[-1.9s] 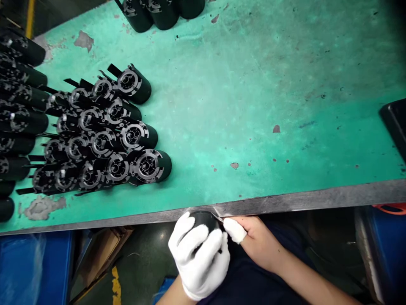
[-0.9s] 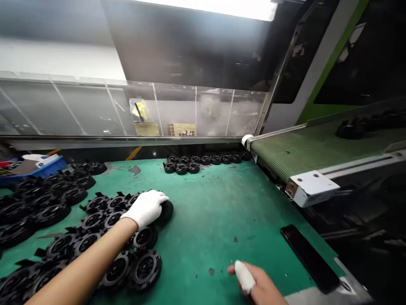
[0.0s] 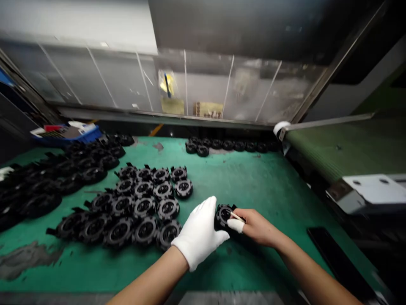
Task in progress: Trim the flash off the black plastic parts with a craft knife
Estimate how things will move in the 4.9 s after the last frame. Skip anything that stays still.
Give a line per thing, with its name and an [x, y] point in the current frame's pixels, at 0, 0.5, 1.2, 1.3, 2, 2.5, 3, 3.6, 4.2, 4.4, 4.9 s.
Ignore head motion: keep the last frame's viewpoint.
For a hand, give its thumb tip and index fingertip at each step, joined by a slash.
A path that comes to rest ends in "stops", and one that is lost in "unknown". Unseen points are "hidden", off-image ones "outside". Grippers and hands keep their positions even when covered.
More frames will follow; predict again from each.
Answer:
black round plastic part: [224, 217] [232, 238] [235, 239] [226, 246] [224, 242] [226, 242] [228, 251] [228, 252] [231, 247] [229, 254] [230, 263]
craft knife: [236, 216] [261, 259] [288, 241] [275, 247] [248, 243] [250, 248] [237, 260] [228, 252] [261, 246] [259, 255] [248, 268]
left hand: [225, 232]/[217, 200] [254, 258]/[232, 219] [245, 261]/[239, 223] [230, 270]/[241, 235] [236, 264]/[222, 226] [238, 265]/[223, 228] [237, 264]/[214, 232] [232, 257]/[214, 230] [242, 269]/[225, 235] [238, 283]/[230, 236] [250, 294]/[230, 237]
right hand: [230, 220]/[234, 227] [282, 278]/[263, 254] [304, 256]/[286, 239] [297, 265]/[277, 249] [264, 245]/[250, 237] [262, 257]/[251, 252] [256, 279]/[243, 264] [253, 273]/[238, 264] [276, 272]/[260, 247] [280, 279]/[259, 254] [269, 280]/[249, 264]

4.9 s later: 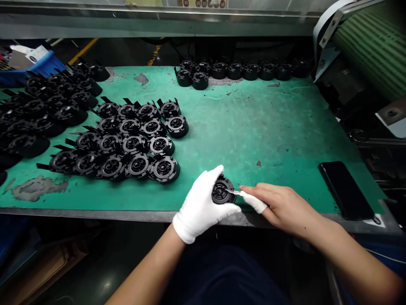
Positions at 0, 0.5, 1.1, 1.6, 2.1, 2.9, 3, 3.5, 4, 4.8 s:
craft knife: [239, 193] [237, 193] [236, 193] [237, 193] [241, 190] [242, 190] [246, 189] [254, 193] [242, 201] [238, 197]
left hand: [238, 211]/[222, 168] [240, 208]/[224, 171] [241, 207]/[225, 172] [242, 207]/[224, 172] [243, 204]/[224, 173] [245, 207]/[227, 173] [243, 209]/[228, 172] [234, 201]/[239, 171] [226, 171]/[226, 176] [237, 205]/[214, 168]
right hand: [259, 201]/[241, 190] [261, 202]/[240, 189] [260, 202]/[241, 189] [260, 202]/[241, 188] [264, 204]/[245, 186] [262, 204]/[246, 188] [262, 201]/[248, 185] [260, 206]/[245, 191] [246, 213]/[230, 209] [253, 202]/[239, 192]

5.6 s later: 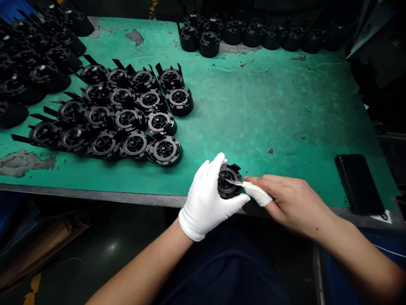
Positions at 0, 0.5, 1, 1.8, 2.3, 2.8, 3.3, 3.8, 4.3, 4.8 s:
craft knife: [240, 184] [248, 178] [239, 192] [243, 184] [253, 177] [246, 177] [247, 188] [246, 178] [244, 177] [249, 193]
left hand: [246, 197]/[224, 156] [249, 200]/[224, 157] [251, 202]/[226, 156] [250, 203]/[226, 157] [250, 202]/[227, 157] [250, 202]/[227, 158] [251, 201]/[229, 161] [245, 201]/[215, 163] [242, 196]/[217, 153] [247, 199]/[224, 161]
right hand: [258, 193]/[244, 182] [263, 191]/[249, 182] [259, 206]/[245, 204] [266, 197]/[258, 198] [273, 188]/[254, 179] [275, 186]/[252, 178] [274, 204]/[251, 189] [253, 192]/[239, 176] [267, 190]/[247, 174] [275, 202]/[250, 189]

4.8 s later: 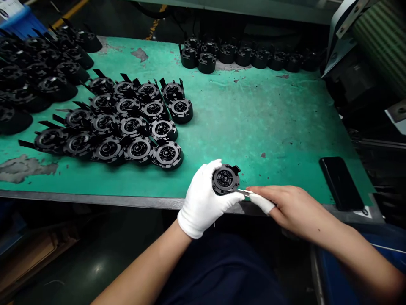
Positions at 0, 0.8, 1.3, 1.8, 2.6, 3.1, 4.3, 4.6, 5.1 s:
craft knife: [246, 193] [241, 183] [242, 181] [243, 186] [239, 186] [240, 184] [256, 189] [243, 186] [250, 187]
left hand: [243, 198]/[222, 164] [237, 190]/[217, 172] [240, 204]/[213, 166] [239, 195]/[222, 164] [241, 194]/[224, 170] [240, 193]/[225, 172] [244, 197]/[233, 175] [230, 195]/[234, 162] [242, 196]/[231, 163]
right hand: [268, 201]/[246, 190] [252, 200]/[231, 188] [258, 188]/[242, 179] [259, 197]/[240, 187] [256, 194]/[240, 182] [256, 192]/[245, 178] [270, 199]/[257, 188] [258, 189]/[245, 182] [265, 196]/[250, 189]

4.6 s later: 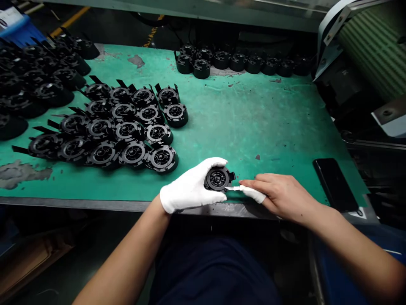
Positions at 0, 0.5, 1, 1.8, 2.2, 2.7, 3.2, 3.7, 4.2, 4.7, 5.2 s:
black round plastic part: [218, 179] [223, 184] [225, 185] [225, 186] [225, 186] [225, 186] [227, 186] [214, 176] [218, 179] stops
craft knife: [239, 188] [245, 190] [242, 198] [239, 195] [239, 196] [239, 196] [239, 194] [266, 179] [235, 181] [232, 175] [230, 178]
left hand: [225, 198]/[229, 164] [237, 198]/[225, 166] [243, 200]/[227, 171] [244, 201]/[227, 172] [244, 201]/[227, 173] [244, 201]/[228, 173] [244, 201]/[230, 173] [216, 179]/[203, 149] [224, 189]/[218, 157] [224, 188]/[216, 157] [227, 186]/[215, 158]
right hand: [254, 191]/[240, 184] [260, 199]/[246, 191] [258, 209]/[240, 198] [257, 205]/[238, 196] [256, 204]/[238, 196] [257, 205]/[239, 194] [260, 206]/[240, 194] [280, 193]/[263, 182] [250, 183]/[236, 178] [250, 181]/[236, 172] [247, 185]/[235, 175]

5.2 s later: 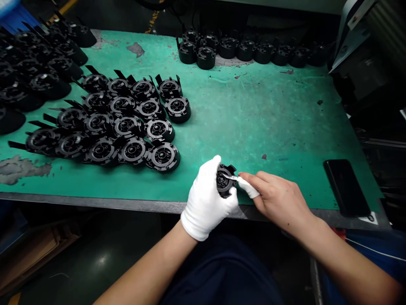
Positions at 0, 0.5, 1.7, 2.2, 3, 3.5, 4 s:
black round plastic part: [224, 180] [221, 181] [225, 179] [222, 183] [217, 186] [219, 174] [220, 172]
craft knife: [235, 178] [243, 186] [237, 188] [230, 211] [296, 205] [241, 180] [241, 176]
left hand: [231, 187]/[220, 157] [225, 192]/[223, 157] [230, 199]/[239, 161] [231, 194]/[214, 162] [227, 197]/[216, 164] [238, 195]/[213, 149] [234, 184]/[217, 150]
right hand: [253, 187]/[240, 175] [258, 194]/[245, 187] [250, 190]/[252, 196] [230, 228]/[223, 223] [301, 212]/[286, 227] [254, 187]/[242, 178] [255, 180]/[242, 173]

